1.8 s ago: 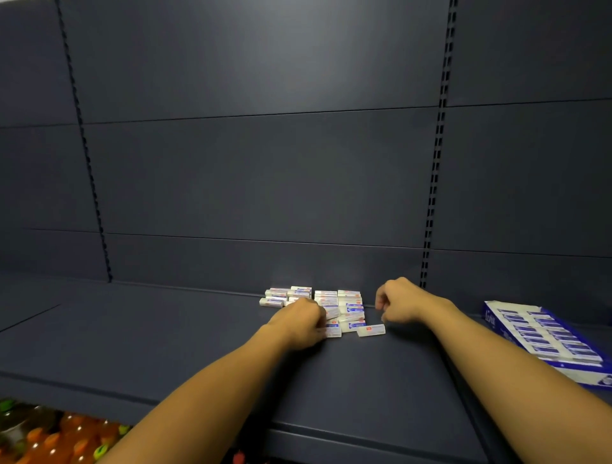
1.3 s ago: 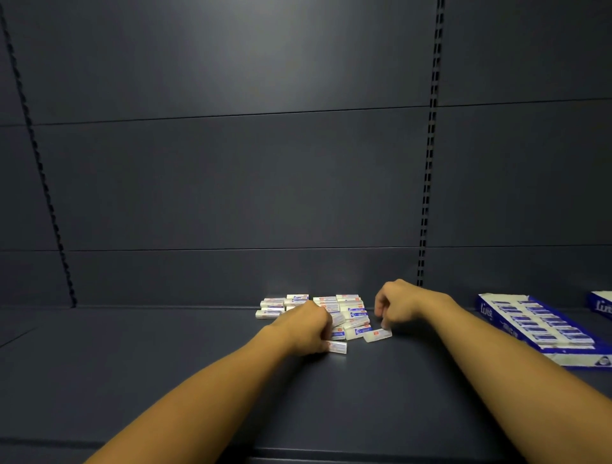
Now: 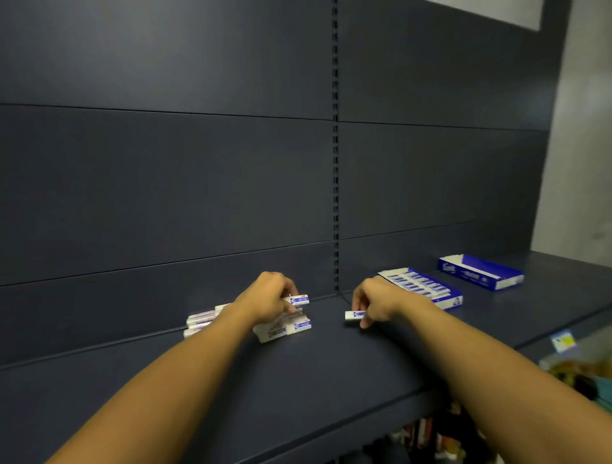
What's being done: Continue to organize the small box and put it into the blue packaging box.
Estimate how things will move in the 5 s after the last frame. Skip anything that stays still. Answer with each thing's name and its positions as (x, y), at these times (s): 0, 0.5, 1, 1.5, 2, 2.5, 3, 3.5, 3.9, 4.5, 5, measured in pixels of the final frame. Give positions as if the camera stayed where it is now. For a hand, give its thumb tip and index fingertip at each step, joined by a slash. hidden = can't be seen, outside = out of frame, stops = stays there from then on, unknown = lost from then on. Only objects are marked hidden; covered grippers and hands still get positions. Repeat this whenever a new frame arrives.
small white eraser box with blue label: (297, 300) (372, 313) (431, 314) (435, 306) (430, 282) (421, 275) (424, 289) (431, 292) (435, 297) stops
small white eraser box with blue label: (355, 315) (453, 330) (527, 326) (510, 312) (479, 275) (447, 271) (447, 280) (447, 281) (449, 281) (452, 288) (448, 294)
left hand: (293, 309)/(294, 300) (364, 317)/(366, 315) (424, 320)/(423, 314) (433, 311)/(429, 306) (434, 284)/(428, 275) (425, 278)/(423, 271) (426, 292)/(428, 285) (437, 294)/(433, 287) (434, 296)/(433, 292) (429, 293)/(433, 288) (421, 289)/(427, 288)
right hand: (365, 328)/(358, 315) (464, 336)/(459, 333) (532, 339)/(528, 327) (512, 322)/(508, 313) (477, 282)/(473, 276) (444, 279)/(438, 270) (441, 291)/(437, 280) (441, 290)/(435, 281) (443, 290)/(436, 282) (446, 295)/(435, 288) (443, 296)/(428, 292)

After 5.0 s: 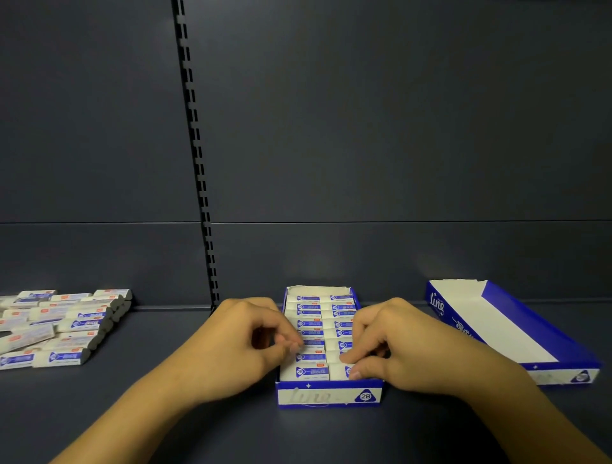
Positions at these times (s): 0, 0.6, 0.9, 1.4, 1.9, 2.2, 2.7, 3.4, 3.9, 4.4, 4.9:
small white eraser box with blue label: hidden hidden hidden hidden hidden hidden outside outside (2, 300) outside outside
small white eraser box with blue label: (37, 294) (37, 294) (37, 294) (37, 294) (37, 294) (37, 294) (37, 294) (37, 294) (32, 298) (22, 294) (26, 289)
left hand: (293, 344)/(302, 347) (257, 324)/(270, 320) (173, 325)/(191, 319) outside/(11, 357) outside outside outside outside outside outside outside/(6, 274)
right hand: (346, 368)/(332, 347) (323, 339)/(314, 323) (265, 332)/(256, 310) (141, 375)/(143, 341) (30, 415)/(49, 380) (2, 417)/(22, 387) outside (16, 304)/(22, 293) (28, 299)/(29, 299) outside/(15, 289) (4, 310)/(11, 288)

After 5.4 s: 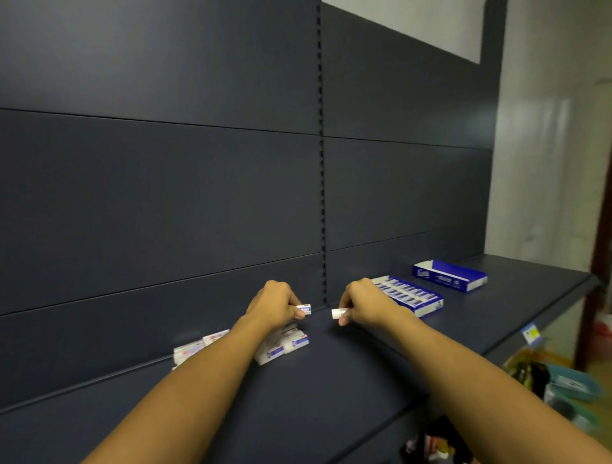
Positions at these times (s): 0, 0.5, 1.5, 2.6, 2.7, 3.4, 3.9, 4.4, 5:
small white eraser box with blue label: (303, 309) (403, 308) (474, 287) (428, 258) (427, 260) (425, 268) (421, 272) stops
small white eraser box with blue label: (340, 313) (444, 314) (509, 296) (448, 259) (444, 260) (435, 264) (430, 268) (429, 263) (424, 270)
left hand: (301, 314)/(300, 309) (405, 316)/(402, 310) (479, 289)/(473, 285) (432, 258)/(425, 256) (431, 259)/(424, 257) (429, 265)/(425, 264) (421, 266)/(416, 265) stops
right hand: (340, 324)/(341, 315) (456, 320)/(447, 314) (516, 298)/(509, 292) (454, 257)/(450, 258) (452, 258)/(448, 259) (443, 262)/(439, 262) (439, 266)/(435, 265) (439, 262)/(435, 261) (434, 263)/(430, 263)

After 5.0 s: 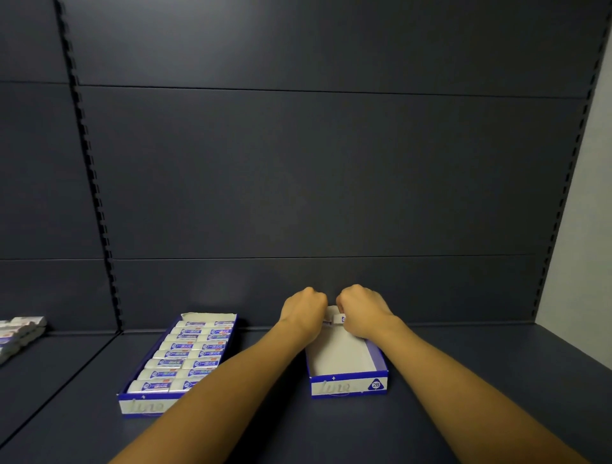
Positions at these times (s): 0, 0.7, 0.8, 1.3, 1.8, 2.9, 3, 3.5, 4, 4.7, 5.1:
left hand: (313, 311)/(316, 308) (311, 312)/(316, 311) (314, 312)/(316, 312) (314, 307)/(316, 310) (227, 305)/(235, 301) outside outside outside outside outside outside
right hand: (351, 314)/(346, 312) (347, 314)/(343, 310) (349, 314)/(346, 315) (350, 313)/(344, 315) (308, 297)/(299, 287) outside outside outside outside outside outside

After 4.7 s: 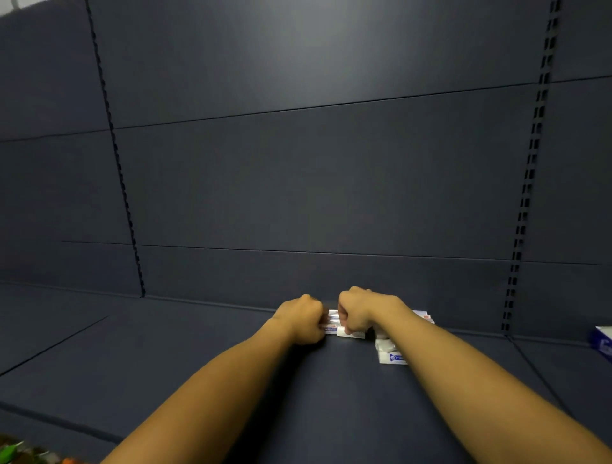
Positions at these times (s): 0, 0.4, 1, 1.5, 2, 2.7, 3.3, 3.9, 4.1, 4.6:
small white eraser box with blue label: (329, 326) (330, 326) (328, 324) (387, 318) (563, 382) outside outside outside outside outside
small white eraser box with blue label: (350, 331) (340, 338) (345, 331) (432, 333) outside outside outside outside outside outside
left hand: (318, 328)/(315, 325) (323, 331)/(314, 329) (321, 331)/(318, 320) (385, 328)/(378, 314) (549, 382)/(543, 371) outside outside outside outside outside
right hand: (352, 330)/(350, 326) (352, 335)/(350, 330) (364, 334)/(353, 328) (454, 337)/(446, 330) outside outside outside outside outside outside

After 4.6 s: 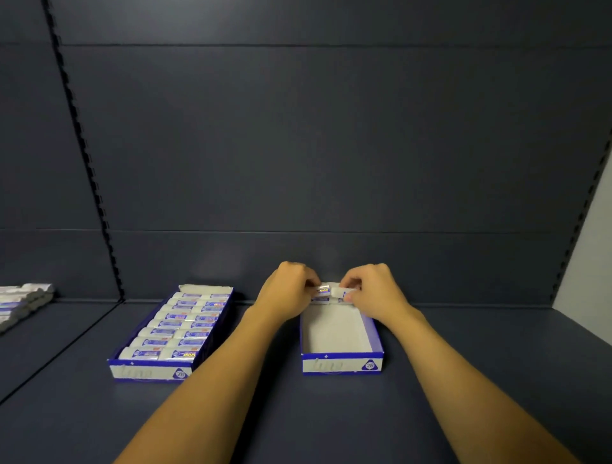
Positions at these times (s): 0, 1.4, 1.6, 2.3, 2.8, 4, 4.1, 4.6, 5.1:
left hand: (311, 287)/(317, 287) (313, 296)/(315, 292) (310, 293)/(316, 290) (296, 279)/(303, 276) (238, 281)/(243, 277) outside outside outside outside
right hand: (348, 299)/(341, 291) (346, 299)/(342, 295) (345, 298)/(341, 295) (342, 301)/(337, 294) (311, 282)/(300, 275) outside outside outside outside

